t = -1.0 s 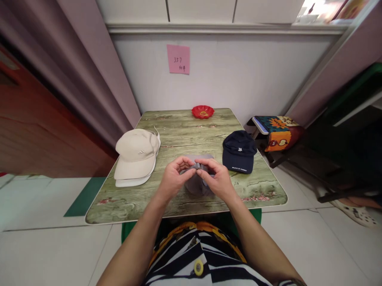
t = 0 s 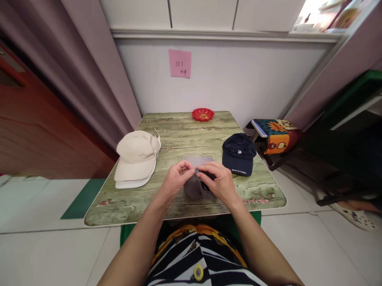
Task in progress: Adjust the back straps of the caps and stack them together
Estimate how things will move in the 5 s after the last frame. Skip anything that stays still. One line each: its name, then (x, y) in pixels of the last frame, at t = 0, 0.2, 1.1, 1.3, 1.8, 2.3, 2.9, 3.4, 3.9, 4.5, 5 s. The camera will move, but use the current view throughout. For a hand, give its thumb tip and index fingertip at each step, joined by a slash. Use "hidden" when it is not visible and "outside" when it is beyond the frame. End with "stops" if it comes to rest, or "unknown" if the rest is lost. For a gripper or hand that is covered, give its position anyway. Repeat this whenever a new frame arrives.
gray cap with white lettering: (198, 179) (197, 179) (197, 179) (197, 180) (197, 180) (199, 177) (200, 178) (196, 175) (191, 170) (157, 123) (139, 154)
left hand: (198, 171)/(193, 172) (198, 174)/(194, 169) (200, 169)/(197, 167) (202, 168)/(197, 166) (201, 171)/(197, 167) (197, 174)/(199, 168) (196, 172)/(194, 166) (182, 164)/(179, 155) (155, 157)/(169, 160) (139, 123)/(141, 117) (119, 163)/(113, 163)
right hand: (198, 174)/(196, 170) (198, 173)/(197, 171) (202, 169)/(198, 170) (203, 168)/(198, 169) (204, 167)/(201, 168) (202, 173)/(197, 171) (200, 170)/(198, 169) (217, 184)/(209, 168) (212, 159)/(208, 160) (205, 173)/(201, 175) (205, 175)/(203, 177)

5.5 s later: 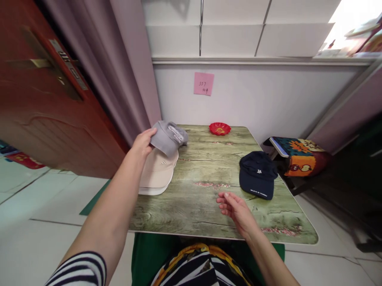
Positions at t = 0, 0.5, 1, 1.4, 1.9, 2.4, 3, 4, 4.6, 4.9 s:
gray cap with white lettering: (169, 137) (159, 161) (162, 154) (158, 159) stops
navy blue cap: (258, 174) (258, 174) (258, 174) (245, 166) (219, 174) (219, 175) (222, 179) (220, 183) stops
left hand: (156, 131)/(155, 130) (145, 161)/(136, 158) (168, 159)/(161, 148) (205, 170)/(201, 169) (208, 167)/(205, 162) (207, 172)/(205, 168) (218, 178)/(217, 171) (217, 177)/(214, 179) (219, 180)/(218, 175) (211, 181)/(211, 177)
right hand: (224, 193)/(220, 196) (231, 188)/(227, 191) unknown

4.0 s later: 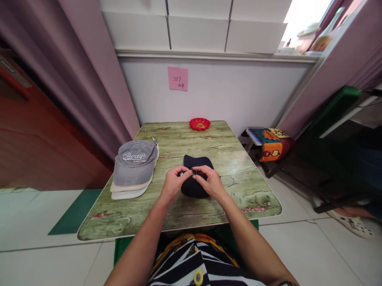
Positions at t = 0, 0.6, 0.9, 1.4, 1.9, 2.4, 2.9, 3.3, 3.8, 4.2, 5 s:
navy blue cap: (196, 177) (197, 176) (198, 177) (192, 174) (206, 187) (150, 128) (131, 161) (129, 159) (128, 158) (124, 158) (118, 156)
left hand: (193, 172)/(191, 174) (194, 174)/(194, 170) (188, 177)/(188, 172) (166, 163)/(170, 161) (196, 202)/(199, 188) (132, 140)/(131, 133) (116, 165)/(105, 164) (150, 165)/(142, 153) (147, 164)/(138, 154) (140, 167)/(132, 156) (185, 157)/(185, 163)
right hand: (194, 176)/(192, 171) (199, 174)/(196, 174) (226, 167)/(220, 161) (211, 171)/(208, 167) (222, 165)/(220, 167) (212, 182)/(212, 184) (209, 183)/(209, 185) (210, 184)/(209, 187) (208, 186)/(206, 190) (207, 185)/(206, 189) (196, 152)/(196, 159)

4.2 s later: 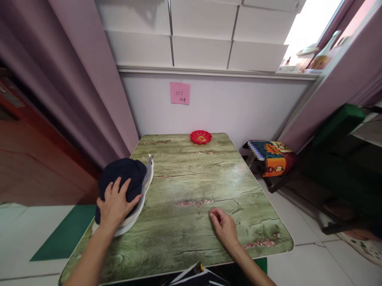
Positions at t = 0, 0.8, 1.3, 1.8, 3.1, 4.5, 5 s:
navy blue cap: (121, 185) (114, 194) (114, 194) (114, 194) (122, 189) (194, 201) (195, 198)
left hand: (139, 192)/(131, 179) (190, 187)/(189, 192) (173, 149)/(185, 174) (175, 134)/(189, 160) (108, 176)/(109, 180) (170, 207)/(172, 192) (193, 207)/(192, 197)
right hand: (211, 214)/(210, 218) (201, 180)/(200, 187) (202, 149)/(200, 172) (208, 128)/(200, 153) (203, 200)/(204, 203) (218, 202)/(216, 191) (205, 208)/(207, 206)

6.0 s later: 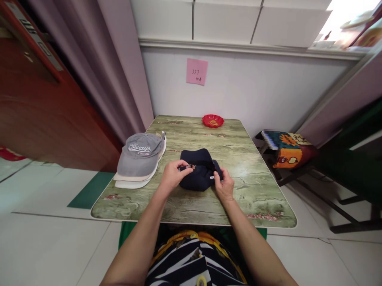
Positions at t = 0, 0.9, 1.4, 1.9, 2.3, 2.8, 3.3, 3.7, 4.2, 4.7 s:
left hand: (193, 169)/(190, 169) (191, 167)/(189, 165) (197, 172)/(195, 169) (198, 177)/(201, 169) (195, 171)/(195, 166) (198, 172)/(199, 167) (198, 172)/(201, 168) (196, 168)/(198, 162) (196, 169)/(196, 162) (198, 171)/(197, 165)
right hand: (216, 173)/(217, 169) (205, 165)/(204, 165) (196, 171)/(198, 173) (201, 169)/(203, 173) (212, 166)/(207, 168) (207, 169)/(203, 172) (205, 169)/(201, 173) (209, 169)/(205, 168) (207, 166)/(206, 173) (205, 167)/(204, 172)

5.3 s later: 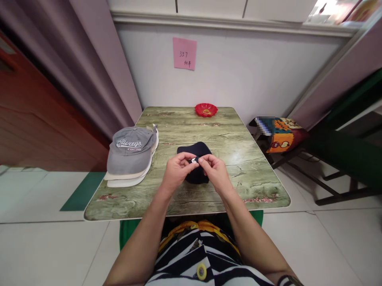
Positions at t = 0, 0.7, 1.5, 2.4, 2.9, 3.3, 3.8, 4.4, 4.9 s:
left hand: (199, 163)/(195, 159) (199, 156)/(195, 155) (198, 156)/(195, 154) (193, 160)/(192, 153) (197, 164)/(193, 154) (193, 162)/(191, 159) (191, 161)/(192, 156) (191, 159)/(191, 155) (187, 164)/(186, 162)
right hand: (199, 158)/(200, 163) (202, 155)/(203, 161) (203, 151)/(203, 157) (213, 152)/(212, 161) (209, 151)/(210, 159) (208, 155)/(209, 158) (201, 153)/(203, 156) (196, 155)/(199, 160) (194, 160)/(196, 164)

